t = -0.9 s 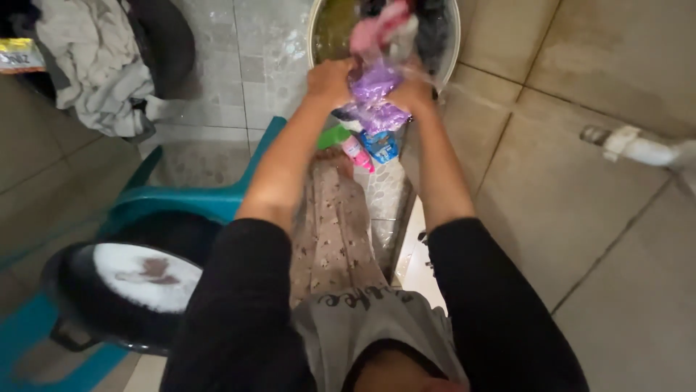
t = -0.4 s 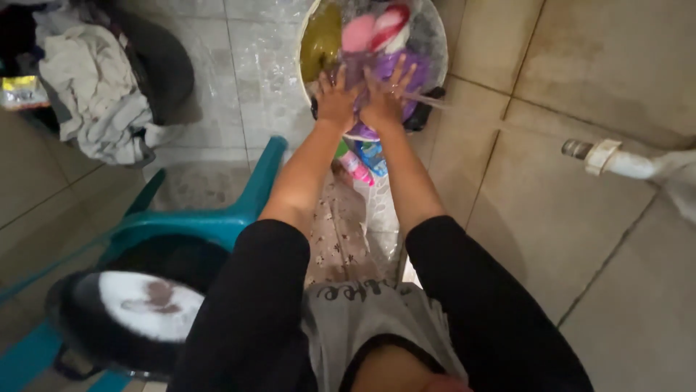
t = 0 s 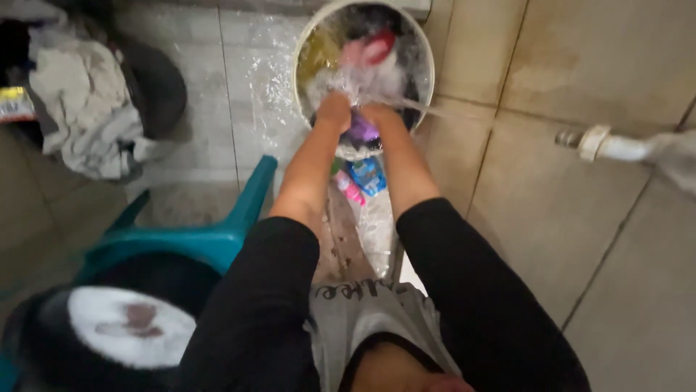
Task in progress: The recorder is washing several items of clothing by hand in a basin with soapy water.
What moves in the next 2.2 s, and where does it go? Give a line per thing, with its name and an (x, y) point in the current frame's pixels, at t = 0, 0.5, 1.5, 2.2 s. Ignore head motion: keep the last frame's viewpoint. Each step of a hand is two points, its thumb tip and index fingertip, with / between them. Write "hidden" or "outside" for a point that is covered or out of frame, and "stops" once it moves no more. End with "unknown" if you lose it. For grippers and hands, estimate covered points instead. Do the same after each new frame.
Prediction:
brown garment: (139, 317) (139, 317) (176, 325) (203, 313)
left hand: (345, 106)/(347, 103) (328, 153)/(327, 146) (247, 306)/(238, 306) (259, 276)/(238, 272)
right hand: (361, 104)/(367, 93) (360, 119)/(358, 116) (227, 269)/(195, 264) (232, 273)/(230, 256)

